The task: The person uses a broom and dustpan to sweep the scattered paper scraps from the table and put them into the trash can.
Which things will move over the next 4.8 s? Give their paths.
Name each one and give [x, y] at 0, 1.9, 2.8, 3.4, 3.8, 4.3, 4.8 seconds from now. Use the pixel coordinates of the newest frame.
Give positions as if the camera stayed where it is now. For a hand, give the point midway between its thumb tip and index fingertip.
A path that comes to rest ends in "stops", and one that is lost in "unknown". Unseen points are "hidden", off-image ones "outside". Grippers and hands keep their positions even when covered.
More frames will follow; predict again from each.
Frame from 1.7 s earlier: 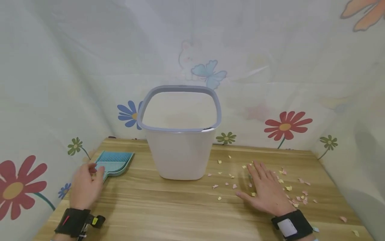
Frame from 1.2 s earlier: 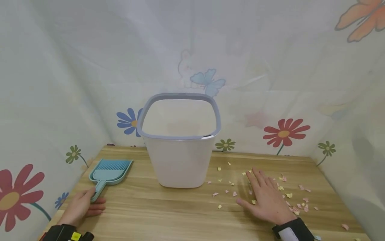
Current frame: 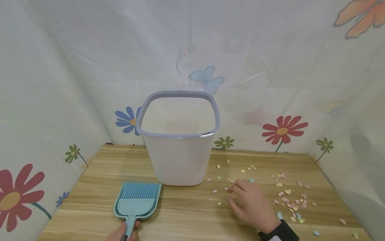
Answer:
teal plastic dustpan: [137, 202] hidden [190, 227] [186, 221] [191, 217] [197, 214] [204, 213]
small teal hand brush: [137, 201] [250, 227] [228, 177] [227, 194] [234, 185] [259, 189] [232, 188]
bunch of pastel paper scraps: [219, 187] [219, 187] [219, 187] [219, 187] [219, 187] [219, 187] [226, 194]
right hand: [228, 193] [253, 205] [241, 184] [240, 203] [248, 188] [260, 178] [235, 188]

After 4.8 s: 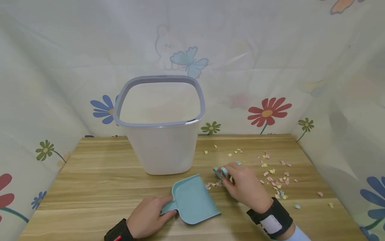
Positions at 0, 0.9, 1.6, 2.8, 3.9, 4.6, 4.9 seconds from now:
teal plastic dustpan: [194, 200] [189, 201] [187, 202] [136, 135] [151, 86] [147, 85] [124, 80]
small teal hand brush: [220, 175] [218, 182] [203, 191] [247, 202] [244, 202] stops
bunch of pastel paper scraps: [214, 185] [177, 201] [176, 201] [120, 139] [145, 106] hidden hidden
left hand: [180, 207] [174, 206] [172, 207] [107, 142] [133, 97] [126, 97] [107, 106]
right hand: [223, 174] [217, 169] [208, 175] [259, 180] stops

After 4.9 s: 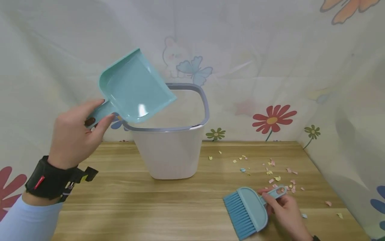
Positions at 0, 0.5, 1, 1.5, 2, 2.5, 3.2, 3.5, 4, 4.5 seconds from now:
teal plastic dustpan: [134, 88] [147, 160] [182, 210] [191, 210] [192, 208] stops
small teal hand brush: [248, 210] [248, 209] [251, 162] [239, 163] [227, 170] [232, 161] [219, 157] [226, 173] [252, 164] [239, 165]
left hand: [117, 112] [122, 175] [163, 212] [176, 208] stops
right hand: [262, 189] [263, 187] [261, 162] [246, 166] [237, 170] [244, 163] [231, 160] [240, 171] [256, 152] [243, 163]

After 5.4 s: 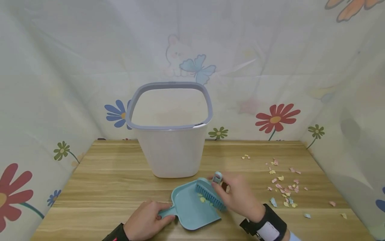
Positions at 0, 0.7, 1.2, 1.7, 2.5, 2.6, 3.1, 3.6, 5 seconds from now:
teal plastic dustpan: [192, 207] [191, 206] [190, 206] [185, 208] [127, 193] [119, 185] [86, 133] [111, 90] [153, 85]
small teal hand brush: [211, 193] [225, 193] [214, 199] [219, 195] [249, 206] [251, 206] [253, 208] stops
bunch of yellow and blue paper scraps: [204, 199] [186, 211] [185, 211] [180, 212] [123, 197] [115, 191] [85, 139] [110, 105] hidden
left hand: [180, 208] [177, 208] [176, 208] [171, 207] [112, 198] [103, 192] [71, 147] [96, 107] [138, 104]
right hand: [214, 181] [228, 174] [216, 181] [229, 176] [262, 185] [265, 187] [268, 190] stops

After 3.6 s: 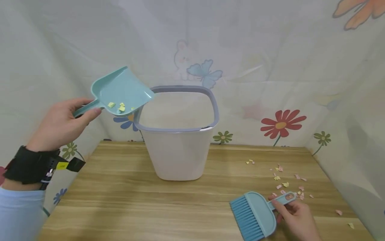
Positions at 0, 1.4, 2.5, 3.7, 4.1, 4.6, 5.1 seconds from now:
teal plastic dustpan: [120, 92] [162, 87] [199, 197] [197, 209] stops
small teal hand brush: [256, 215] [256, 215] [259, 203] [246, 158] [229, 175] [231, 177] [264, 169]
left hand: [106, 108] [146, 106] [176, 199] [182, 206] stops
right hand: [272, 197] [272, 197] [275, 185] [249, 158] [234, 181] [240, 173] [271, 154]

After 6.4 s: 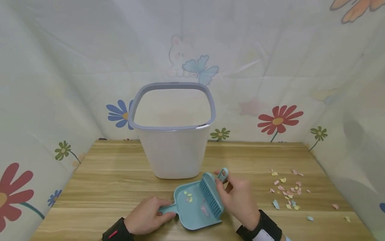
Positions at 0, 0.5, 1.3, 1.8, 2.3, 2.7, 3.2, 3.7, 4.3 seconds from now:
teal plastic dustpan: [194, 206] [195, 205] [192, 207] [159, 206] [112, 175] [90, 136] [104, 88] [151, 90] [170, 97]
small teal hand brush: [212, 193] [224, 192] [217, 199] [239, 205] [253, 211] stops
bunch of pink and yellow paper scraps: [195, 203] [190, 205] [186, 208] [155, 208] [108, 178] [87, 140] [89, 98] [146, 109] hidden
left hand: [180, 208] [179, 207] [177, 208] [144, 207] [95, 183] [71, 149] [83, 108] [135, 104] [150, 108]
right hand: [218, 176] [229, 173] [224, 177] [247, 182] [266, 189] [270, 191] stops

